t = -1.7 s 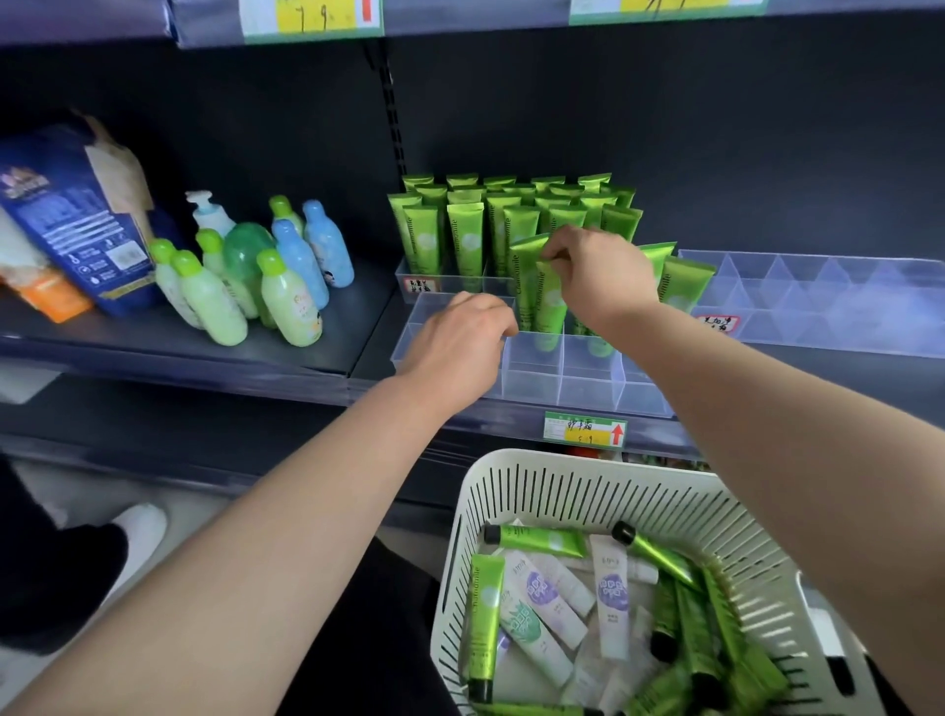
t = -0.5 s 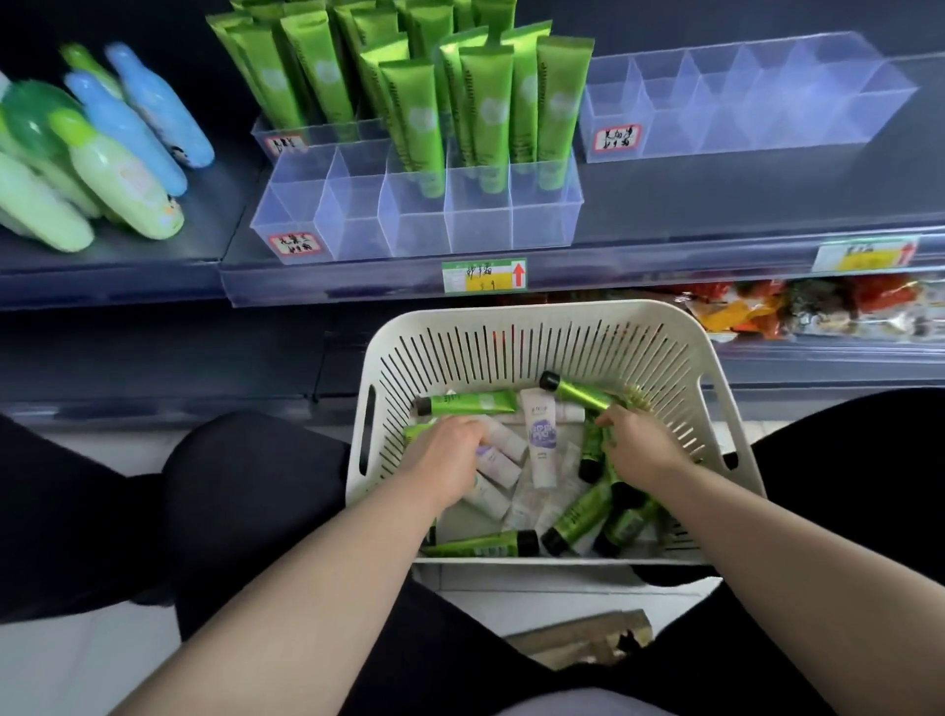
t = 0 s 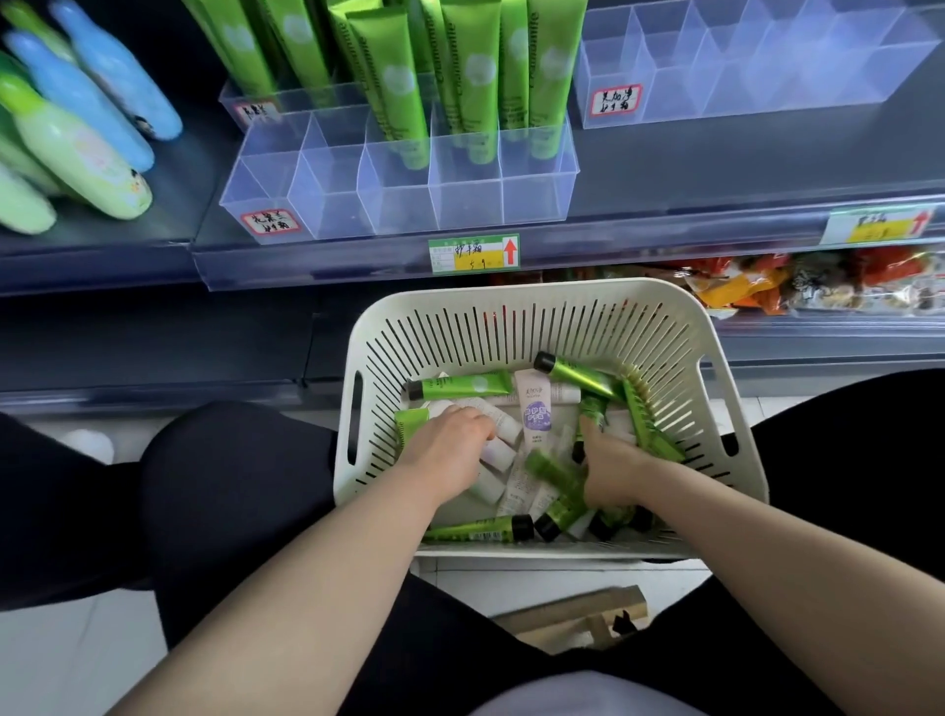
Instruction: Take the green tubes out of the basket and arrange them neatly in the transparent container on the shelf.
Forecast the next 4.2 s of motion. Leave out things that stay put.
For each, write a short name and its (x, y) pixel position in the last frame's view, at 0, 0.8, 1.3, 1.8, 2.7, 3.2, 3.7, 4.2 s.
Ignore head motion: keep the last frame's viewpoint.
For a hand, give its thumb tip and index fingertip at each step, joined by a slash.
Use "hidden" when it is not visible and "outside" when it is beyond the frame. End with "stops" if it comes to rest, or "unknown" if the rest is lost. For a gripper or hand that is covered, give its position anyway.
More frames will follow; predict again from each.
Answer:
green tube with black cap: (569, 477) (573, 449) (565, 483) (564, 475) (562, 428) (531, 365) (393, 88) (375, 67)
green tube with black cap: (478, 530) (478, 530) (484, 530) (500, 529) (494, 427) (466, 337) (258, 6) (307, 71)
left hand: (459, 444)/(493, 426) (444, 442)/(464, 415) (446, 521)/(486, 510) (488, 538)/(497, 518) (499, 440)/(492, 404) (449, 312)/(453, 286) outside (273, 24)/outside
right hand: (589, 496)/(580, 422) (551, 437)/(560, 416) (534, 459)/(541, 442) (541, 437)/(537, 417) (565, 396)/(559, 380) (531, 324)/(510, 301) (393, 8)/outside outside

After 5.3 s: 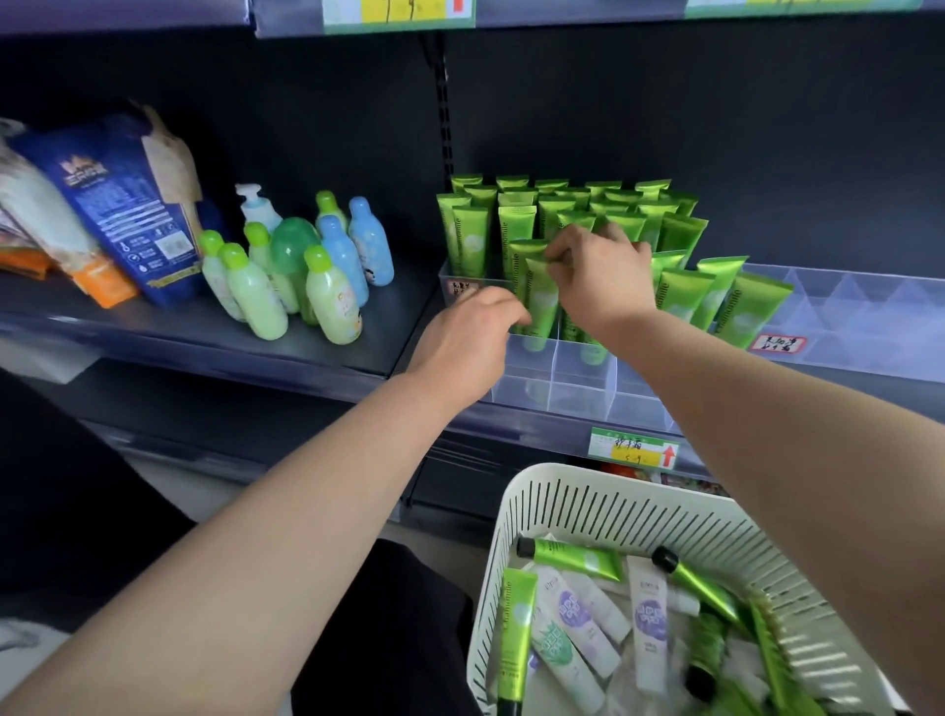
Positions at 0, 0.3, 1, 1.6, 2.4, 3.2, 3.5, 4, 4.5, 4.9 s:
green tube with black cap: outside outside outside outside (670, 702) (646, 691) (679, 678) (675, 524) (592, 366) (571, 349)
green tube with black cap: (514, 639) (514, 639) (514, 639) (514, 639) (515, 643) (559, 699) (577, 678) (565, 430) (482, 268) (480, 279)
left hand: (491, 329)/(524, 316) (503, 336)/(534, 325) (607, 570)/(637, 564) (582, 625)/(608, 616) (550, 622)/(561, 586) (558, 629)/(559, 618) (571, 637)/(578, 617) (552, 399)/(561, 368) (457, 236)/(471, 210) (455, 258)/(473, 219)
right hand: (561, 260)/(553, 247) (573, 268)/(566, 249) (711, 587)/(690, 567) (727, 705)/(726, 662) (675, 641)/(671, 640) (658, 639)/(640, 629) (680, 623)/(661, 616) (666, 447)/(634, 443) (595, 298)/(565, 295) (579, 279)/(550, 278)

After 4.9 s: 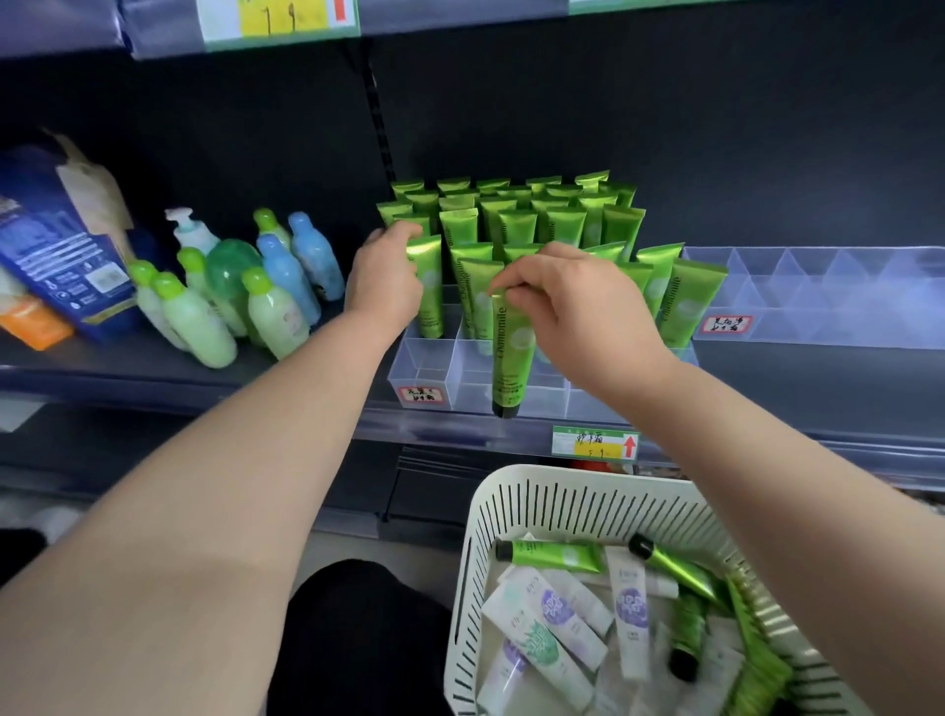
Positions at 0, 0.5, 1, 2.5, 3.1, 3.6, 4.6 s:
green tube with black cap: (512, 354) (436, 268) (430, 304) stops
green tube with black cap: (676, 567) (676, 567) (676, 567) (660, 579) (662, 608) (658, 596) (534, 363)
green tube with black cap: (551, 555) (551, 555) (551, 555) (551, 555) (575, 587) (579, 570) (416, 304)
left hand: (400, 268)/(415, 226) (376, 332)/(403, 307) (386, 364)/(410, 341) (573, 598)/(591, 593) (555, 591)/(548, 559) (577, 593)/(568, 576) (406, 285)/(395, 266)
right hand: (515, 282)/(488, 283) (443, 200)/(421, 200) (443, 257)/(410, 251) (685, 614)/(686, 581) (673, 603)/(676, 572) (674, 567)/(662, 546) (537, 310)/(519, 289)

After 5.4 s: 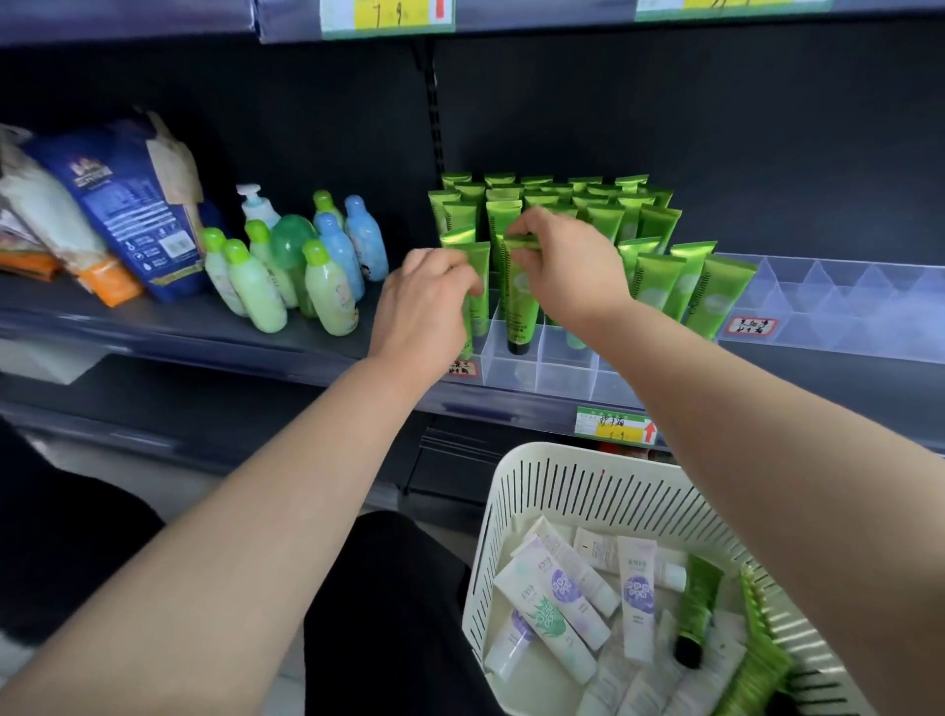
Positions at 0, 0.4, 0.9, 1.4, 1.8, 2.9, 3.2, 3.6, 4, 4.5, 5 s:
green tube with black cap: (520, 295) (525, 321) (511, 302) stops
green tube with black cap: (754, 681) (754, 681) (754, 681) (754, 681) outside (639, 565) (612, 543) (622, 551) (617, 569) (654, 445) (620, 320)
green tube with black cap: (697, 610) (697, 610) (697, 610) (697, 610) (697, 610) (697, 610) (706, 589) (685, 655) (704, 667) (714, 513) (727, 382)
left hand: (443, 299)/(471, 288) (456, 318)/(486, 305) (552, 381)/(585, 378) (597, 587)/(625, 579) (586, 602)/(612, 594) (616, 561)/(607, 548) (594, 544)/(586, 539) (605, 553)/(596, 539) (616, 553)/(598, 557) (622, 411)/(631, 388) (595, 283)/(604, 256)
right hand: (520, 242)/(513, 223) (528, 277)/(520, 254) (658, 405)/(655, 397) (733, 624)/(714, 606) (731, 642)/(729, 640) (661, 539)/(650, 542) (681, 626)/(682, 620) (659, 646)/(695, 630) (679, 638)/(695, 603) (705, 487)/(706, 466) (735, 348)/(721, 317)

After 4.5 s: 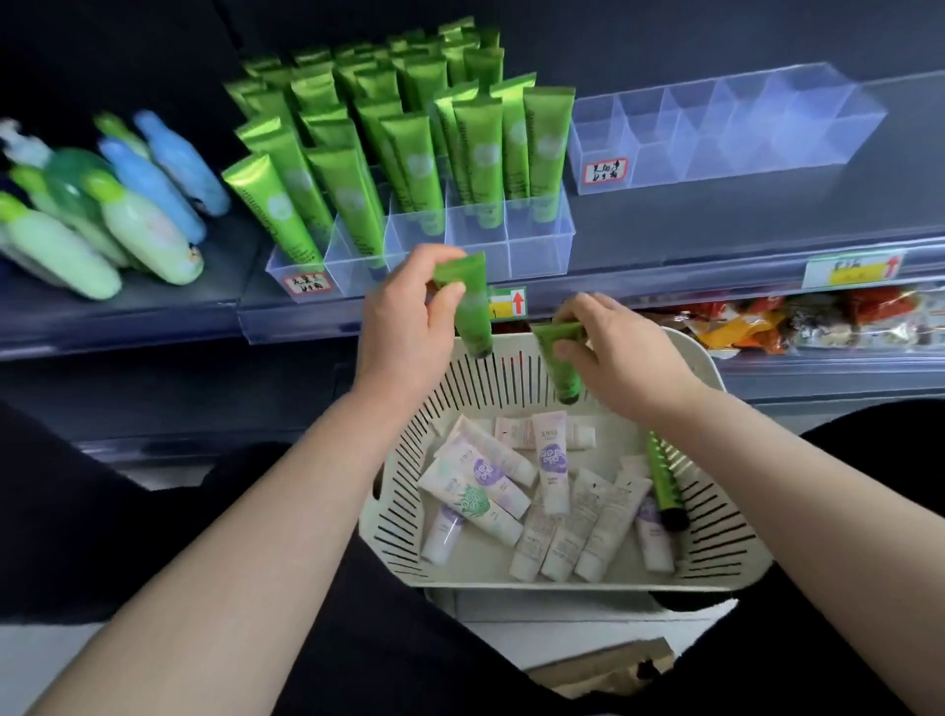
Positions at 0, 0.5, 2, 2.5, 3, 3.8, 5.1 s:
green tube with black cap: (470, 303) (425, 184) (440, 194) (393, 201) stops
green tube with black cap: (561, 360) (529, 219) (485, 207) (469, 207) (457, 202) stops
green tube with black cap: (664, 478) (664, 478) (664, 478) (664, 478) (664, 478) (664, 478) (614, 523)
left hand: (455, 283)/(460, 257) (403, 152)/(408, 118) (417, 160)/(458, 105) (340, 127)/(357, 124) (383, 139)/(384, 107) (499, 468)/(514, 446) (506, 476)/(521, 463)
right hand: (557, 340)/(558, 321) (539, 184)/(522, 153) (496, 164)/(488, 131) (483, 162)/(476, 133) (468, 173)/(470, 121) (647, 465)/(631, 434) (601, 517)/(615, 504)

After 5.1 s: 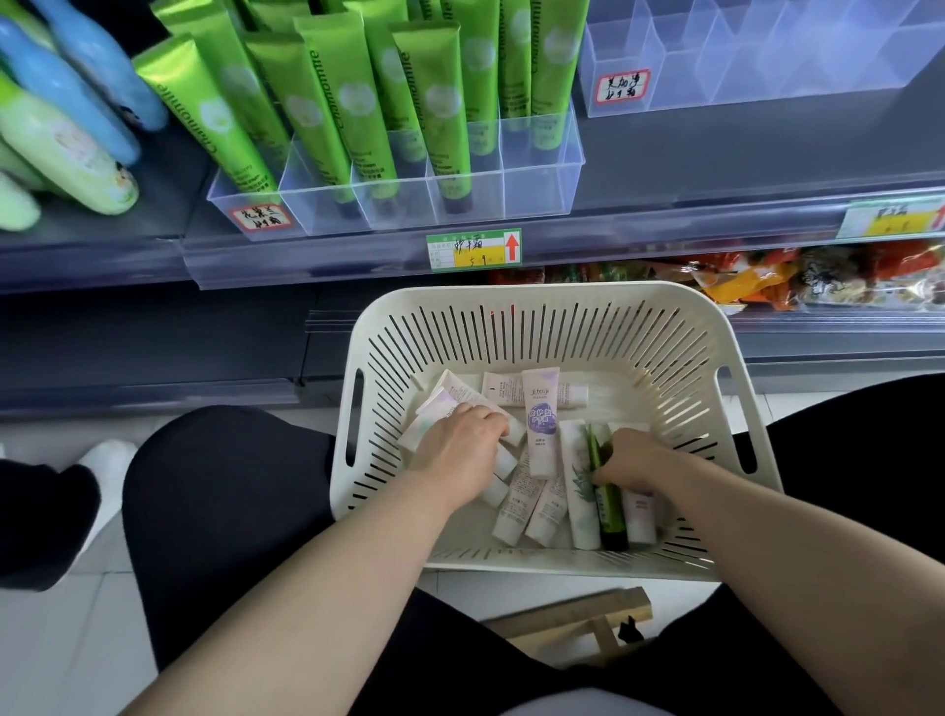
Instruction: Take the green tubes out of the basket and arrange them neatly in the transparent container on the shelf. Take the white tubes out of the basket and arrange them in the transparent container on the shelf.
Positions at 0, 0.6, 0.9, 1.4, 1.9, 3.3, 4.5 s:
green tube with black cap: (607, 490) (604, 403) (606, 347) (591, 184) (564, 46) (538, 78) (538, 78)
clear plastic divided container: (758, 49) (758, 49) (758, 49) (758, 49) (758, 49) (758, 49) (776, 112)
left hand: (491, 435)/(508, 421) (520, 398)/(524, 382) (564, 303)/(550, 311) (570, 129)/(566, 113) outside (661, 119)/(711, 51) (668, 143)/(692, 148)
right hand: (590, 476)/(605, 462) (560, 394)/(597, 357) (533, 352)/(590, 301) (572, 251)/(590, 190) (594, 188)/(592, 111) (738, 131)/(756, 77) (873, 155)/(824, 120)

